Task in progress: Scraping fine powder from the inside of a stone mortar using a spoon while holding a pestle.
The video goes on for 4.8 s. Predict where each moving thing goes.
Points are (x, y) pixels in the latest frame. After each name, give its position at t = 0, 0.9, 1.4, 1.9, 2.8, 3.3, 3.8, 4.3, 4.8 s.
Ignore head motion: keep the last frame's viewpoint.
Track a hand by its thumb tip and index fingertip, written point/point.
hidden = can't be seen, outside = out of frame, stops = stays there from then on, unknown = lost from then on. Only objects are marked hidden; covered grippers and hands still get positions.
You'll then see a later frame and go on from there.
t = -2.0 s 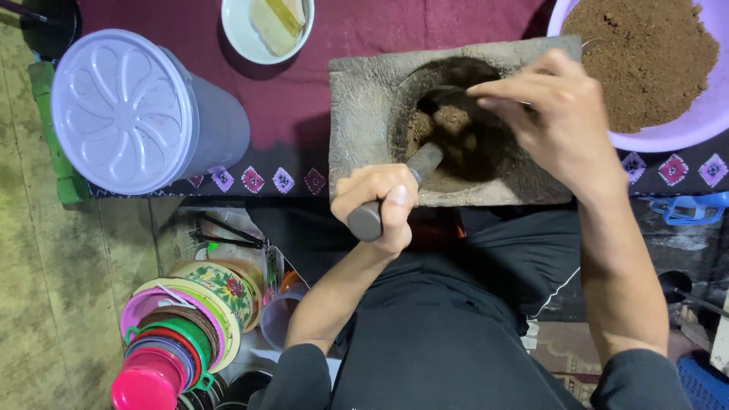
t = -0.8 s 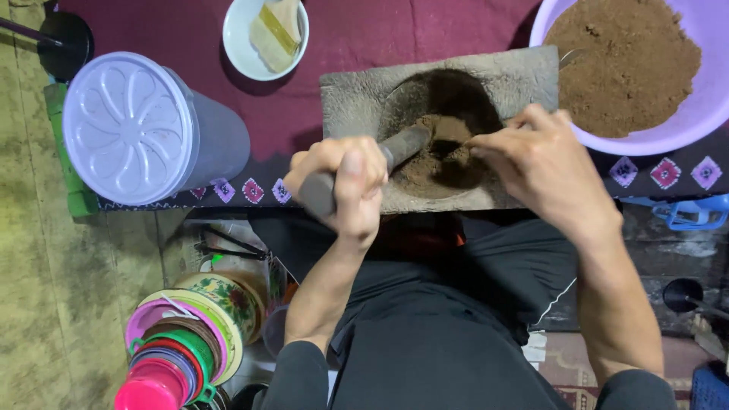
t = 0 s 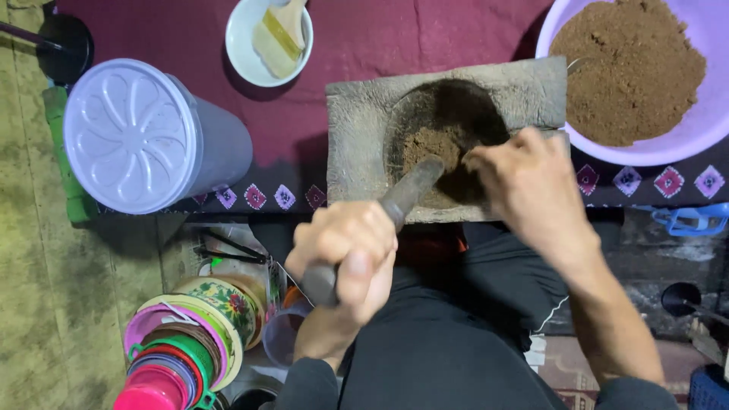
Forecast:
dark metal pestle: (390, 213) (391, 204) (398, 197) (329, 187) (335, 170) (334, 172) stops
metal spoon: (469, 163) (502, 153) (473, 134) (460, 127) (507, 170) (506, 166) (490, 163) (469, 172) (485, 161)
left hand: (367, 242)/(365, 265) (378, 207)/(374, 236) (386, 215)/(374, 233) (222, 192)/(254, 214) (230, 158)/(251, 183) stops
right hand: (482, 161)/(479, 145) (513, 159)/(511, 145) (485, 142)/(478, 130) (465, 129)/(464, 116) (538, 172)/(522, 169) (528, 168)/(512, 169) (513, 165)/(499, 171) (493, 168)/(488, 178) (508, 148)/(505, 164)

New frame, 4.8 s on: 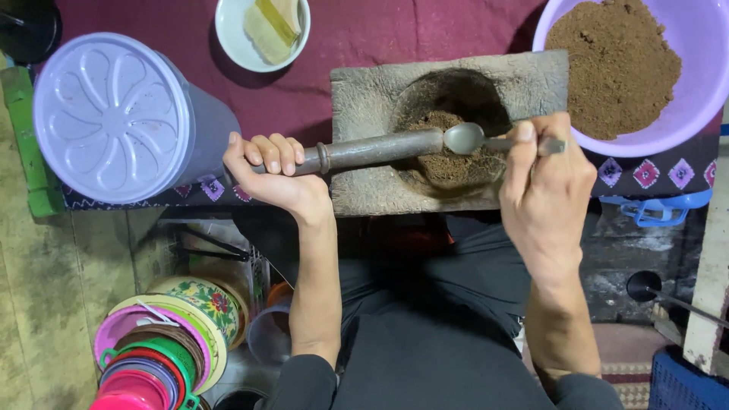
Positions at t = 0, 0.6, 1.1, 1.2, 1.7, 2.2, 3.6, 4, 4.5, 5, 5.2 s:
metal spoon: (502, 143) (514, 150) (493, 157) (506, 153) (502, 170) (493, 163) (514, 138) (506, 140) (501, 145) (514, 161) (501, 165)
right hand: (527, 130)/(521, 147) (542, 144)/(532, 152) (521, 156)/(512, 156) (531, 152)/(522, 156) (539, 169)/(524, 172) (524, 154)/(509, 160) (548, 121)/(532, 128) (540, 127)/(526, 131) (528, 133)/(519, 141) (543, 158)/(522, 157) (534, 166)/(517, 165)

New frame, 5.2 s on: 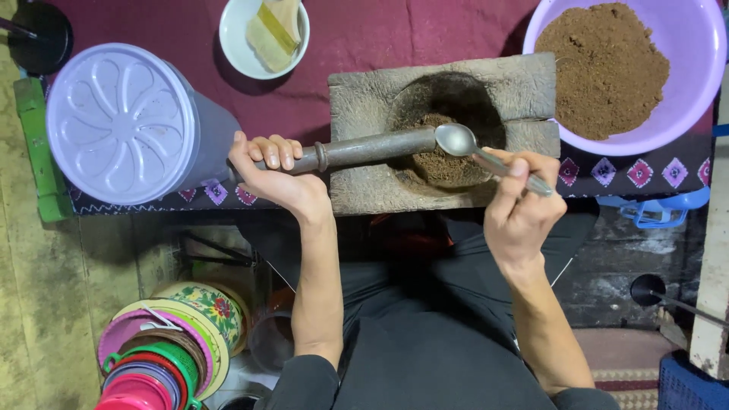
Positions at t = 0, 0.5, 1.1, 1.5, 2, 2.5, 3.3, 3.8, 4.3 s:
metal spoon: (492, 159) (515, 160) (510, 160) (510, 152) (514, 142) (516, 125) (492, 129) (490, 134) (494, 137)
left hand: (235, 135)/(257, 163) (236, 133)/(258, 162) (245, 119)/(259, 145) (243, 118)/(260, 140) (243, 127)/(247, 144) stops
right hand: (523, 159)/(508, 160) (552, 158)/(529, 160) (548, 152)/(526, 161) (541, 141)/(524, 146) (543, 117)/(528, 129) (530, 93)/(528, 113) (506, 102)/(508, 118) (503, 110)/(502, 123) (504, 118)/(510, 129)

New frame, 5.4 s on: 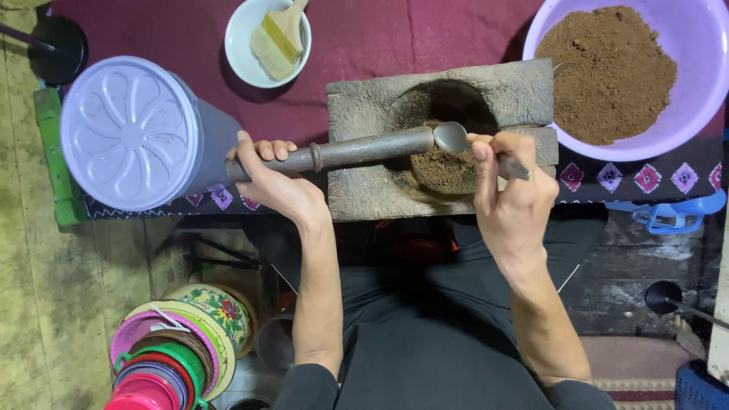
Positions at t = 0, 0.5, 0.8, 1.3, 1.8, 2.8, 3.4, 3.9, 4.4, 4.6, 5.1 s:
metal spoon: (480, 150) (492, 143) (465, 147) (526, 139) (523, 136) (513, 155) (489, 182) (473, 183) (466, 175) (489, 168) (477, 168)
right hand: (487, 141)/(495, 148) (503, 135)/(505, 144) (473, 133)/(478, 143) (523, 119)/(530, 132) (521, 127)/(531, 132) (528, 161)/(516, 150) (491, 195)/(479, 181) (471, 199)/(459, 192) (466, 187)/(451, 177) (485, 181)/(472, 168) (475, 180)/(463, 169)

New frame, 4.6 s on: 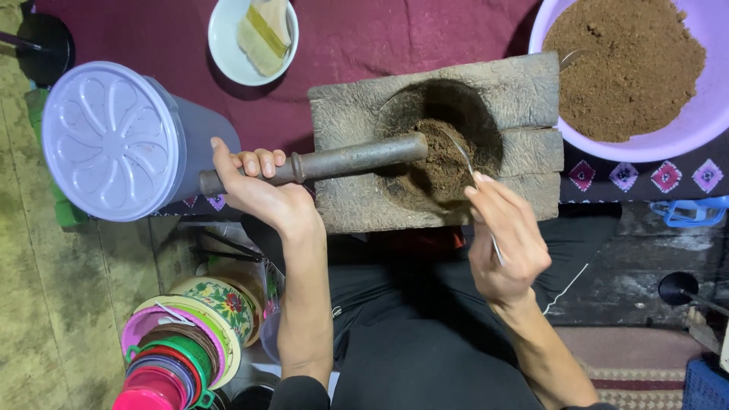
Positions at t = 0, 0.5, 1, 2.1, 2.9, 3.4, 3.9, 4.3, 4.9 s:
dark metal pestle: (316, 165) (311, 165) (311, 169) (299, 169) (293, 171) (297, 167) (302, 162) (308, 158) (309, 158)
metal spoon: (477, 190) (465, 188) (450, 191) (446, 134) (424, 156) (444, 165) (459, 189) (459, 171) (434, 175)
left hand: (215, 143)/(234, 171) (211, 144)/(235, 172) (210, 144)/(234, 172) (204, 185)/(235, 198) (201, 184)/(229, 194) (211, 184)/(233, 197) (215, 180)/(238, 191) (217, 177)/(238, 185) (220, 174)/(235, 180)
right hand: (473, 204)/(459, 189) (463, 200)/(449, 189) (454, 199)/(443, 191) (452, 153)/(438, 141) (437, 175)/(424, 171) (451, 181)/(443, 169) (455, 189)/(462, 189) (467, 190)/(453, 176) (431, 181)/(431, 161)

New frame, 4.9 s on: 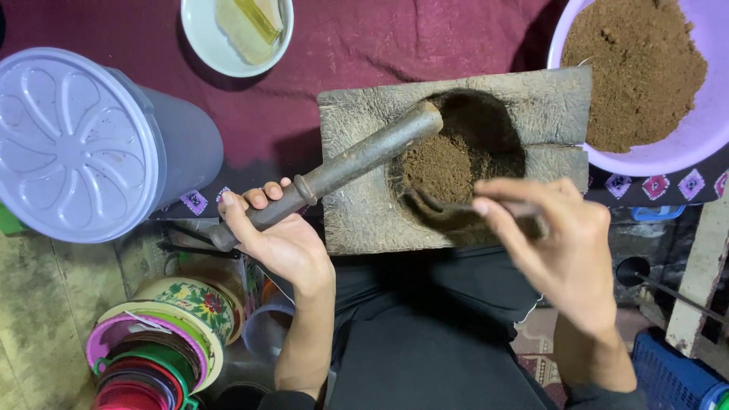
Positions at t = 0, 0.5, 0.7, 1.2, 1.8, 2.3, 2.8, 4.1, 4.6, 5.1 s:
metal spoon: (472, 206) (437, 184) (475, 213) (437, 173) (439, 174) (450, 186) (442, 195) (492, 194) (486, 185) (481, 184)
left hand: (225, 200)/(242, 205) (223, 203)/(246, 222) stops
right hand: (468, 212)/(469, 191) (442, 178)/(437, 172) (475, 203)/(489, 196) (442, 162)/(454, 163) (455, 159)/(461, 162) (452, 174)/(460, 178) (448, 194)/(453, 189) (518, 180)/(520, 180) (517, 173)/(518, 180) (503, 175)/(504, 174)

